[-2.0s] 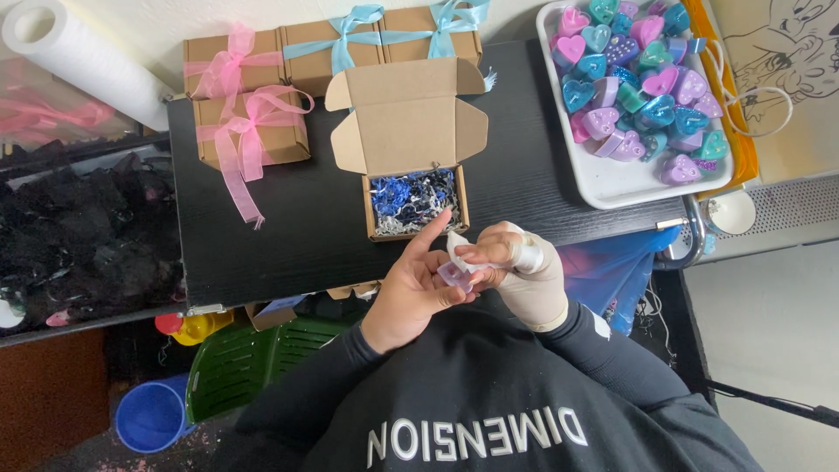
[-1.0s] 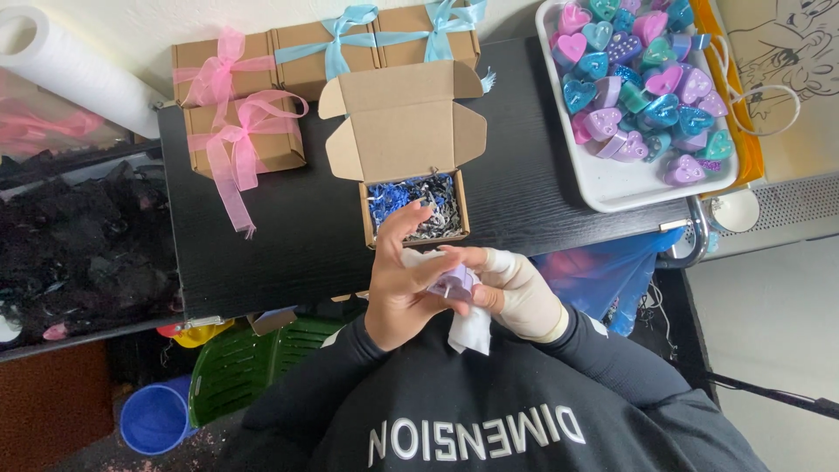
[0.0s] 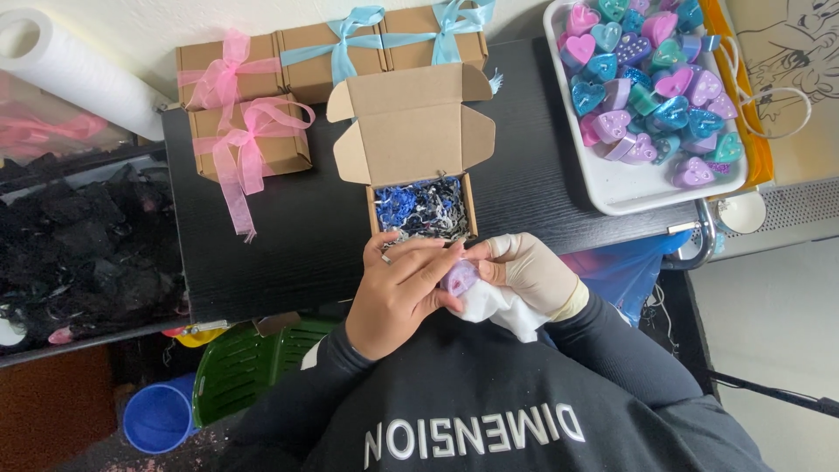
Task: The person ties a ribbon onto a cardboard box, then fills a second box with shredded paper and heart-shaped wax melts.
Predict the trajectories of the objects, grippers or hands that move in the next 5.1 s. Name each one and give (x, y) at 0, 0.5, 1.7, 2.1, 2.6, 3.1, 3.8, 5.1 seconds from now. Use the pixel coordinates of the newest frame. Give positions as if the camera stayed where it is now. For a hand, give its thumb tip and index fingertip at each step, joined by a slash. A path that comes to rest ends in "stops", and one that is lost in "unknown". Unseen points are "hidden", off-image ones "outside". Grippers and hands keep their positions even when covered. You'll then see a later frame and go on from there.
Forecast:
lilac heart-shaped wax melt: (459, 277) (395, 262) (331, 232) stops
blue heart-shaped wax melt: (671, 113) (671, 113) (671, 113) (686, 115) (466, 252) (439, 286) (436, 288) (452, 276)
white tissue: (499, 307) (495, 301) hidden hidden hidden (490, 262) (450, 272) (476, 329)
left hand: (462, 303)/(460, 245) (425, 283)/(386, 244) (352, 250)/(329, 222) (340, 248)/(299, 214) (434, 271)/(430, 220) (428, 288)/(434, 228) (439, 307)/(414, 222) (464, 331)/(456, 250)
right hand: (478, 268)/(463, 260) (482, 257)/(473, 263) (644, 124)/(700, 110) (644, 130)/(698, 122) (455, 273)/(486, 228) (483, 259)/(485, 200) (454, 289)/(454, 271) (470, 285)/(439, 266)

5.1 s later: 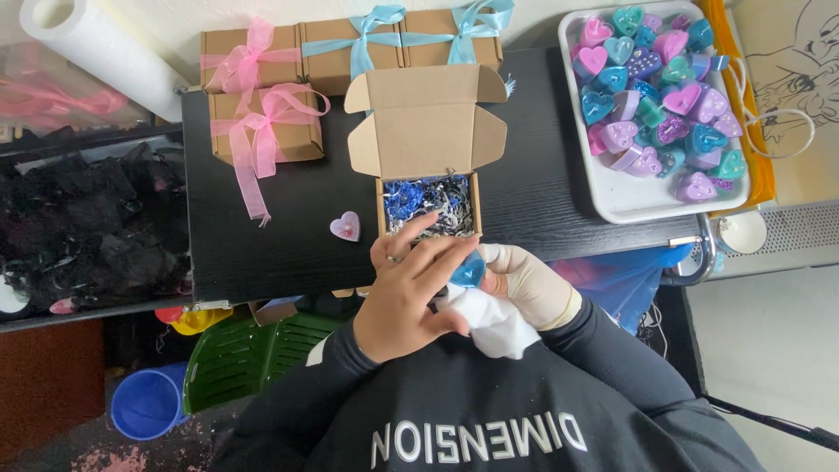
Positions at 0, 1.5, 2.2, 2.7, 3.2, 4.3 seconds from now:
blue heart-shaped wax melt: (468, 270) (363, 251) stops
white tissue: (492, 321) (550, 165) stops
black organza pouch: hidden hidden hidden hidden (118, 235) (428, 260)
left hand: (478, 324)/(474, 245) (345, 263)/(309, 227) (121, 252)/(104, 245) (159, 233)/(134, 242) (116, 227)/(111, 227) (402, 277)/(403, 267)
right hand: (483, 281)/(453, 262) (517, 186)/(544, 161) (488, 208)/(492, 201) (481, 207)/(488, 205) (480, 208)/(486, 203) (432, 267)/(447, 247)

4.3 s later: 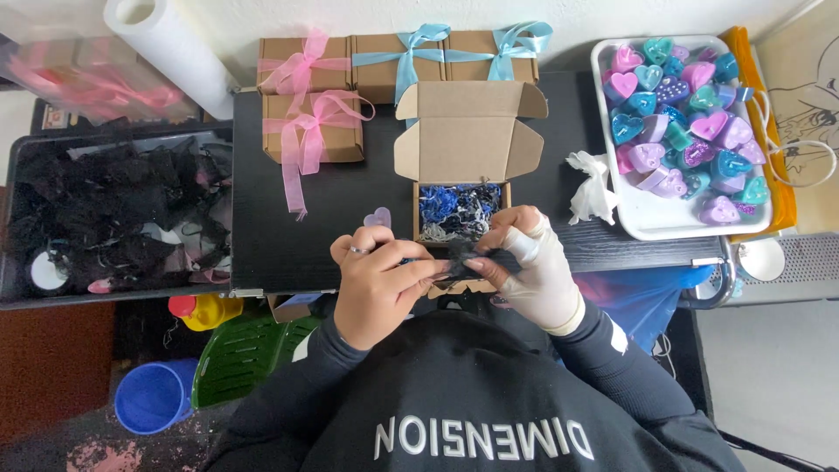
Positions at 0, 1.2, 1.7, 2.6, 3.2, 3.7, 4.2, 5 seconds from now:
blue heart-shaped wax melt: (397, 251) (397, 251) (397, 251) (411, 250) (468, 242) (472, 237) (453, 260) (428, 251)
black organza pouch: (465, 261) (423, 296) (392, 306) (375, 263) (432, 258) (431, 254) (427, 259) (428, 252)
left hand: (439, 275)/(442, 265) (428, 298)/(418, 289) (406, 329)/(405, 299) (382, 270)/(367, 252) (440, 266)/(428, 249) (437, 259)/(427, 243) (430, 272)/(428, 245) (446, 277)/(422, 233)
right hand: (468, 268)/(484, 250) (443, 327)/(461, 311) (428, 342)/(419, 299) (405, 274)/(402, 232) (458, 266)/(473, 222) (454, 263)/(472, 212) (453, 288)/(453, 237) (421, 286)/(447, 245)

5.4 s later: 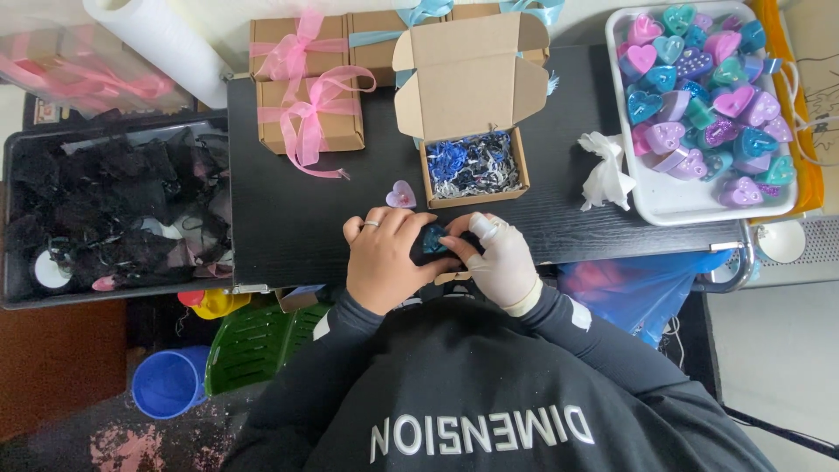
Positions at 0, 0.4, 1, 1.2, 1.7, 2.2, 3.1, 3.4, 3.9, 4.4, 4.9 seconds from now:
blue heart-shaped wax melt: (433, 240) (446, 239) (455, 253) (453, 247) (448, 251) (448, 255) (445, 239) (442, 245) (449, 243) (452, 248) (464, 244)
black organza pouch: (431, 243) (446, 235) (453, 247) (452, 242) (447, 245) (448, 248) (444, 238) (442, 242) (449, 241) (450, 241) (462, 237)
left hand: (452, 261)/(428, 221) (427, 226)/(434, 212) (435, 238)/(434, 232) (430, 233)/(425, 233) (425, 237)/(417, 231) (432, 241)/(424, 241) (412, 232)/(415, 235) (411, 229)/(413, 234) (414, 231)/(414, 232) (427, 224)/(430, 226) (441, 226)/(436, 226)
right hand: (445, 240)/(458, 233) (467, 222)/(465, 219) (461, 230)/(460, 227) (472, 222)/(471, 222) (459, 235)/(458, 204) (461, 242)/(462, 212) (467, 257)/(475, 217) (462, 242)/(470, 238) (477, 256)/(489, 241) (446, 239)/(451, 223) (472, 234)/(464, 216)

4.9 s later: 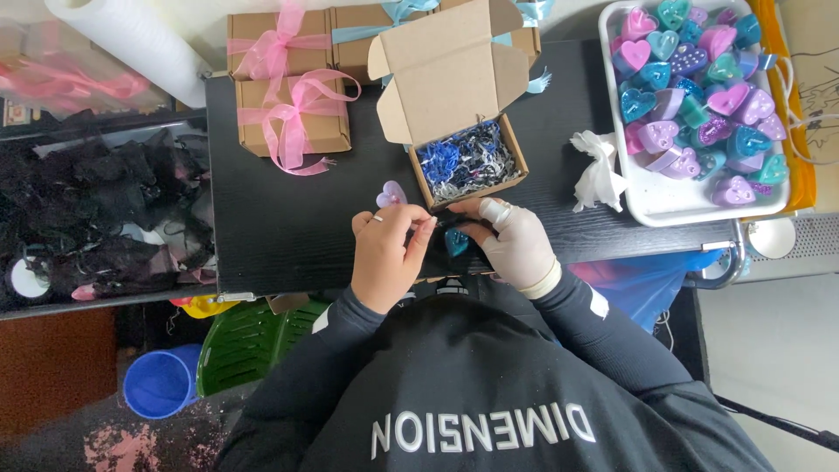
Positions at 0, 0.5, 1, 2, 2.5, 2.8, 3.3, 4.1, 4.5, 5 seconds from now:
left hand: (432, 223)/(426, 223) (453, 262)/(446, 202) (448, 257)/(439, 202) (445, 247)/(438, 208) (428, 245)/(435, 214) (422, 258)/(431, 215) (450, 226)/(439, 224) (437, 215)/(431, 214) stops
right hand: (464, 231)/(455, 212) (466, 226)/(458, 201) (454, 255)/(447, 194) (478, 251)/(460, 209) (466, 249)/(451, 212) (469, 235)/(455, 205) (464, 237)/(455, 198) (472, 248)/(451, 204) (473, 244)/(454, 195) (476, 241)/(462, 192)

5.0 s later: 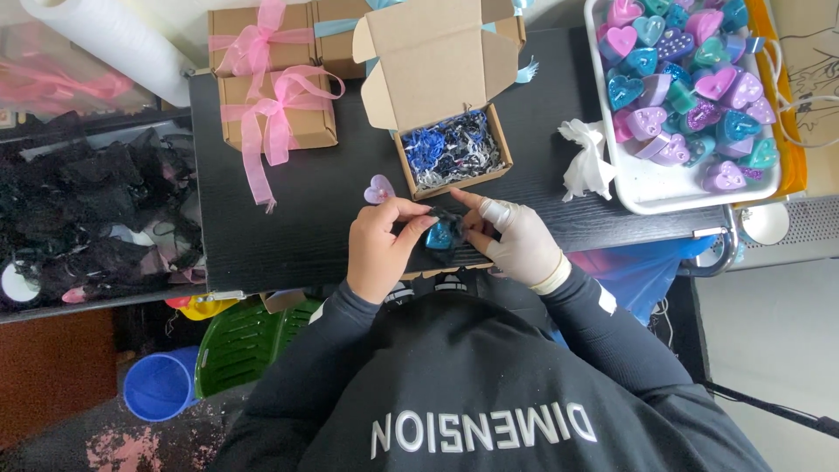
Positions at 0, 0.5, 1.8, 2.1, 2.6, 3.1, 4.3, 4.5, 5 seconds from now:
blue heart-shaped wax melt: (440, 235) (443, 237) (463, 232) (467, 231) (478, 243) (470, 250) (522, 197) (518, 186) (448, 200)
black organza pouch: (444, 231) (450, 233) (466, 231) (470, 228) (482, 239) (478, 245) (526, 197) (522, 186) (452, 200)
open cardboard box with shredded paper: (442, 101) (442, 101) (442, 101) (442, 101) (442, 101) (442, 101) (439, 103) (455, 126) (458, 142)
left hand: (430, 217)/(423, 210) (437, 229)/(430, 223) (434, 204)/(419, 204) (480, 252)/(448, 183) (485, 260)/(472, 222) (484, 269)/(467, 232) (439, 203)/(435, 184) (431, 224)/(446, 208) (440, 233)/(427, 210)
right hand: (469, 238)/(453, 188) (445, 257)/(446, 207) (473, 237)/(477, 224) (488, 221)/(488, 215) (505, 214)/(496, 212) (491, 224)/(508, 194) (536, 199)/(537, 194) (526, 194)/(531, 188) (459, 200)/(474, 184)

